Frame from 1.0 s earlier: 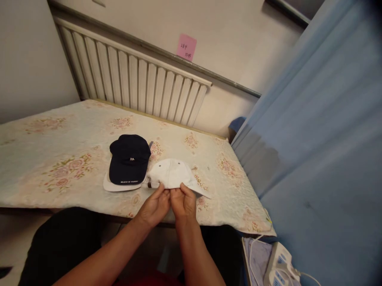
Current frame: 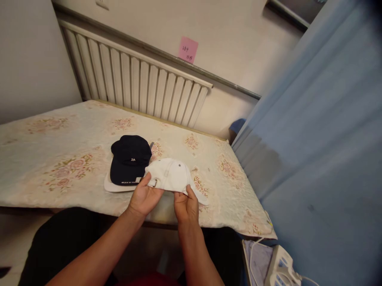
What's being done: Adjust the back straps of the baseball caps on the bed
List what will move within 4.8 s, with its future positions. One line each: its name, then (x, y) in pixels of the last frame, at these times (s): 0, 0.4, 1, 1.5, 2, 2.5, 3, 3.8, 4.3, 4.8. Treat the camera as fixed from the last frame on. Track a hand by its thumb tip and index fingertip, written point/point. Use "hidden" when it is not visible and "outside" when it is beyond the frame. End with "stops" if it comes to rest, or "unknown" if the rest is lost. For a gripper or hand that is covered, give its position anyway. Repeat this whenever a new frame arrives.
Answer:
white baseball cap with dark logo: (172, 176) (173, 179) (177, 178) (183, 178) (187, 178) (190, 178) (189, 171) (183, 167) (191, 177) (184, 178)
left hand: (151, 172)/(158, 163) (154, 175)/(162, 167) (159, 173)/(166, 166) (169, 174)/(173, 166) (173, 174)/(174, 169) (169, 173)/(170, 173) (164, 172)/(170, 165) (173, 170)/(179, 162) (180, 175)/(186, 168) (171, 173)/(178, 167)
right hand: (187, 184)/(188, 176) (184, 185)/(188, 178) (192, 185)/(193, 179) (198, 184)/(198, 176) (197, 182)/(195, 172) (194, 181)/(194, 171) (202, 180)/(200, 171) (200, 185)/(192, 172) (185, 187)/(184, 184) (198, 187)/(200, 183)

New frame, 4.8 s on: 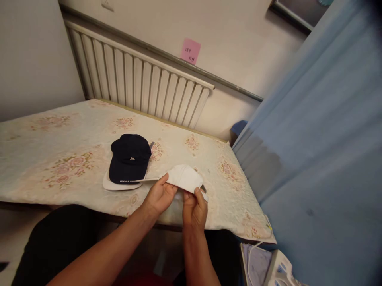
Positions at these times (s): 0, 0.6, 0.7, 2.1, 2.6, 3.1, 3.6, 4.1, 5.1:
white baseball cap with dark logo: (183, 178) (183, 181) (184, 181) (180, 182) (179, 184) (180, 187) (179, 187) (176, 191) (175, 192)
left hand: (169, 173)/(176, 167) (166, 176)/(171, 172) (167, 178)/(171, 172) (162, 176)/(168, 167) (157, 174)/(171, 167) (144, 172)/(165, 169) (153, 175)/(168, 173) (149, 177)/(169, 178) (172, 185)/(183, 185)
right hand: (196, 188)/(198, 184) (196, 188)/(200, 181) (198, 188)/(200, 181) (187, 190)/(190, 179) (189, 189)/(194, 179) (195, 191)/(195, 181) (190, 191)/(186, 183) (190, 192)/(182, 187) (191, 197)/(191, 190)

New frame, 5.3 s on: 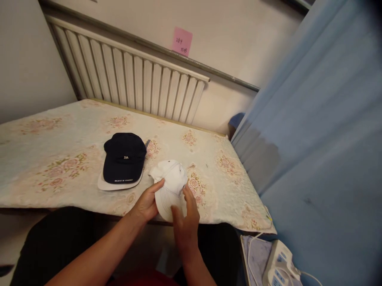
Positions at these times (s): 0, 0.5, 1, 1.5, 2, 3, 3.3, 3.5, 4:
white baseball cap with dark logo: (169, 186) (164, 180) (157, 184) (161, 199) (160, 196) (157, 200) (160, 205) (159, 205) (156, 206)
left hand: (167, 181)/(177, 181) (163, 180)/(172, 177) (157, 179)/(168, 180) (166, 189)/(172, 184) (162, 185)/(173, 183) (159, 187)/(172, 184) (155, 188)/(171, 184) (151, 184)/(167, 183) (147, 179)/(160, 175)
right hand: (174, 205)/(183, 189) (166, 216)/(160, 197) (149, 225)/(152, 203) (162, 198)/(164, 182) (166, 201)/(169, 184) (158, 197)/(161, 179) (182, 188)/(181, 177) (187, 194)/(184, 187) (162, 215)/(157, 215)

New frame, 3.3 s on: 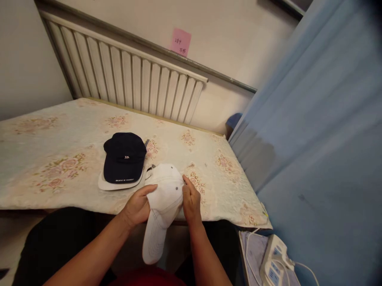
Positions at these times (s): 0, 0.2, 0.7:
left hand: (158, 187)/(173, 183) (154, 183)/(169, 181) (150, 179)/(163, 174)
right hand: (184, 186)/(183, 176) (189, 192)/(185, 186) (165, 213)/(159, 214)

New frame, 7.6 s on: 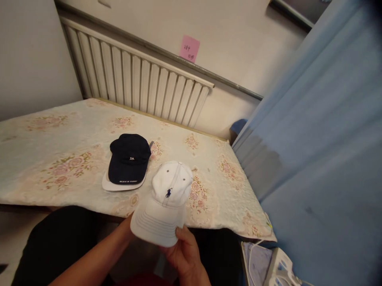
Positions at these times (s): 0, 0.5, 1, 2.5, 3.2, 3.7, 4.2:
white baseball cap with dark logo: (166, 202) (170, 202) (174, 212) (177, 218) (174, 218) (179, 195) (178, 193)
right hand: (175, 229)/(170, 218) (182, 227)/(177, 212) (192, 211)/(187, 203) (209, 202)/(201, 195) (205, 202)/(201, 193) (201, 179)/(199, 175) (194, 175)/(192, 175)

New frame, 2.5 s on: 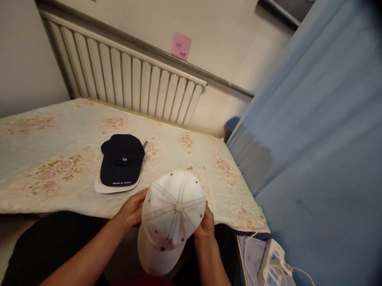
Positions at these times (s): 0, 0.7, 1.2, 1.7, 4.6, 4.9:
white baseball cap with dark logo: (172, 217) (169, 217) (174, 194) (173, 192) (190, 172) (210, 158)
left hand: (153, 192)/(159, 187) (153, 187)/(163, 185) (163, 176)/(170, 171) (164, 172)/(169, 170) (165, 188)/(166, 184) (162, 190)/(164, 185)
right hand: (203, 199)/(195, 193) (200, 200)/(196, 191) (196, 177)/(194, 173) (189, 173)/(187, 174) (199, 194)/(199, 190) (213, 175)/(214, 173)

